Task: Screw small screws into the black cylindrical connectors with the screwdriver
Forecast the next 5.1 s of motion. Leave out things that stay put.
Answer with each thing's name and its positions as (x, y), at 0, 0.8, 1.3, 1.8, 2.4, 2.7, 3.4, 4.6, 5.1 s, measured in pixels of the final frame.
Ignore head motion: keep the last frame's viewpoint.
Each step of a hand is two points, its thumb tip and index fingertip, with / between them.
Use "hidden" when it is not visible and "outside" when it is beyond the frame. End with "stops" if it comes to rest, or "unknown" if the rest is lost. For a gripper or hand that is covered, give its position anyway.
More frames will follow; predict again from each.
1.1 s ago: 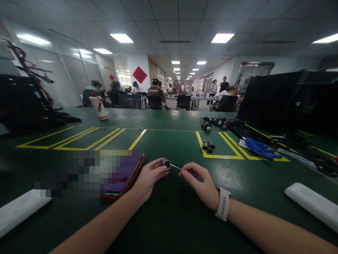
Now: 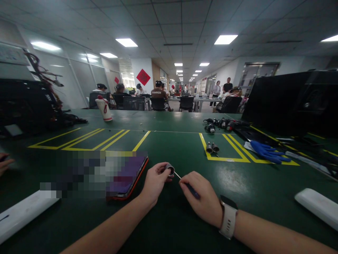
purple-handled screwdriver: (188, 186) (187, 191) (206, 175) (203, 176) (200, 176) (199, 177) (194, 172) (196, 184) (193, 191)
left hand: (172, 169)/(171, 164) (172, 171)/(170, 165) (172, 171)/(170, 163) (175, 176)/(172, 165) (178, 179)/(175, 168) (178, 179)/(176, 168) (171, 172)/(172, 162) (174, 172)/(172, 164) (174, 171)/(173, 165)
right hand: (183, 185)/(179, 188) (183, 191)/(178, 193) (199, 160)/(204, 176) (195, 161)/(200, 177) (193, 164)/(197, 180) (192, 165)/(196, 181) (186, 164)/(191, 179) (188, 180)/(188, 190) (184, 187)/(185, 194)

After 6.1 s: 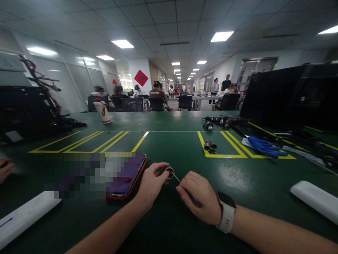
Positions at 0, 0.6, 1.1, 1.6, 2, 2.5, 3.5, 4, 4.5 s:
purple-handled screwdriver: (187, 192) (187, 195) (186, 194) (182, 182) (183, 175) (224, 140) (214, 143) (218, 143) (205, 169)
black cylindrical connector: (168, 172) (168, 172) (168, 173) (169, 172) (184, 179) (218, 143) (213, 145) (220, 147) (230, 150)
black cylindrical connector: (213, 146) (213, 146) (213, 146) (213, 146) (213, 146) (213, 146) (213, 146) (216, 149) (202, 175)
left hand: (172, 170)/(171, 165) (171, 171)/(170, 165) (172, 172)/(170, 166) (173, 176)/(172, 167) (180, 182)/(181, 170) (180, 184)/(181, 173) (179, 186)/(183, 174) (180, 185)/(184, 174) (183, 189)/(188, 179)
right hand: (179, 190)/(179, 196) (178, 193)/(180, 200) (178, 192)/(180, 199) (178, 189)/(176, 184) (180, 184)/(178, 177) (217, 142)/(218, 138) (210, 145)/(209, 141) (213, 147)/(212, 143) (207, 178)/(199, 173)

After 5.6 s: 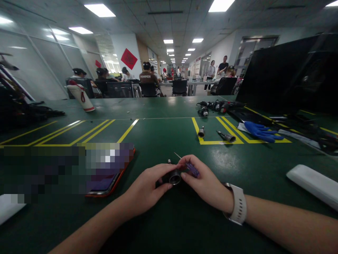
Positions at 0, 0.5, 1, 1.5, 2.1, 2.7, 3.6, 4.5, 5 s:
purple-handled screwdriver: (188, 165) (187, 166) (189, 164) (194, 166) (192, 177) (191, 175) (186, 186) (185, 192) (186, 195)
black cylindrical connector: (175, 176) (170, 165) (172, 163) (161, 160) (164, 164) (164, 165) (160, 167) (162, 169) (162, 170)
left hand: (169, 185)/(180, 167) (162, 180)/(178, 171) (165, 181)/(179, 172) (158, 167)/(165, 154) (167, 172)/(165, 157) (166, 172)/(166, 158) (166, 167)/(162, 159) (168, 171)/(165, 162) (168, 171)/(165, 162)
right hand: (183, 175)/(178, 167) (184, 176)/(178, 168) (186, 174)/(179, 166) (187, 164)/(186, 170) (183, 177)/(184, 186) (181, 174)/(179, 182) (178, 188)/(174, 192) (179, 193)/(176, 198) (179, 196)/(177, 199)

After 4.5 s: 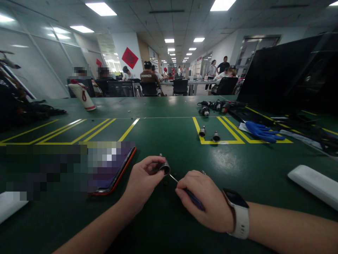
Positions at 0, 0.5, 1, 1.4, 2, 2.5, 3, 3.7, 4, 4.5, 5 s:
purple-handled screwdriver: (186, 190) (187, 194) (187, 192) (187, 193) (186, 195) (196, 176) (198, 175) (190, 167) (192, 182) (191, 186) (190, 191)
black cylindrical connector: (164, 168) (164, 168) (164, 168) (164, 168) (164, 169) (158, 160) (161, 163) (163, 164) (166, 166) (164, 170) (165, 172)
small black screw: (175, 174) (175, 174) (175, 174) (175, 174) (175, 174) (175, 174) (178, 179) (166, 168) hidden hidden hidden
left hand: (169, 170)/(167, 161) (169, 170)/(167, 161) (169, 169)/(166, 161) (169, 169)/(166, 161) (168, 170)/(167, 163) (160, 162)/(159, 153) (162, 166)/(162, 155) (165, 166)/(165, 156) (167, 168)/(166, 158) (168, 168)/(168, 161) (168, 169)/(170, 161)
right hand: (180, 192)/(178, 197) (181, 194)/(178, 198) (182, 193)/(178, 197) (181, 195)/(179, 198) (181, 196)/(177, 199) (187, 169)/(191, 184) (187, 168)/(195, 184) (194, 158)/(195, 174) (186, 180)/(186, 193) (184, 186)/(184, 197) (182, 192)/(182, 201)

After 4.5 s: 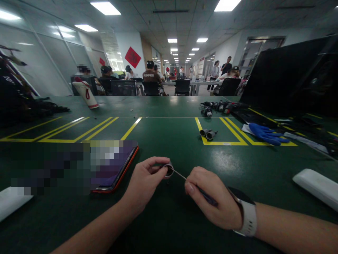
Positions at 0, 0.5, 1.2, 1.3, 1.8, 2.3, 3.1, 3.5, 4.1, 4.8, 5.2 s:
purple-handled screwdriver: (195, 186) (195, 191) (194, 194) (194, 195) (194, 183) (203, 184) (194, 189) (191, 197) (197, 199) (200, 170) (190, 175)
black cylindrical connector: (167, 170) (168, 171) (167, 172) (167, 172) (161, 163) (164, 165) (167, 168) (168, 170) (169, 171) (172, 169) (186, 179)
small black screw: (168, 184) (168, 184) (168, 184) (168, 184) (168, 184) (184, 194) hidden hidden hidden hidden hidden
left hand: (171, 167)/(172, 161) (172, 168)/(173, 161) (170, 170)/(173, 163) (170, 170)/(173, 163) (165, 163)/(165, 154) (169, 167)/(167, 155) (172, 169)/(171, 158) (170, 171)/(172, 162) (172, 170)/(174, 163) (176, 172)/(176, 159) (187, 188)/(181, 159)
right hand: (188, 186)/(188, 197) (187, 192)/(186, 201) (186, 195)/(183, 202) (186, 196)/(183, 203) (183, 178)/(188, 196) (187, 181)/(200, 198) (186, 190)/(185, 201) (183, 200)/(184, 208) (189, 204)/(189, 212) (192, 181)/(189, 176) (187, 183)/(181, 181)

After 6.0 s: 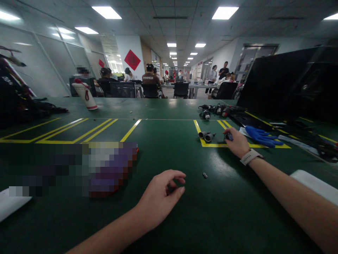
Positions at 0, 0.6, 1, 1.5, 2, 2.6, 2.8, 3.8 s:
purple-handled screwdriver: (227, 133) (224, 134) (216, 136) (210, 137) (204, 146) (189, 164) (196, 151) (194, 209)
black cylindrical connector: (209, 138) (209, 138) (209, 138) (209, 138) (210, 138) (179, 177) (173, 173) (160, 161)
black cylindrical connector: (226, 137) (219, 137) hidden hidden hidden (218, 135) stops
left hand: (183, 189)/(187, 178) (182, 189)/(188, 180) (183, 189)/(190, 181) (183, 189)/(190, 184) (182, 190)/(191, 183) (176, 180)/(180, 165) (176, 179)/(177, 177) (167, 162)/(165, 164)
right hand: (226, 139)/(223, 133) (221, 139)/(219, 133) (211, 136)/(207, 134) (210, 143)/(206, 138) (218, 138)/(211, 137) (185, 172)/(181, 169) (188, 159)/(187, 158) (194, 231)/(182, 230)

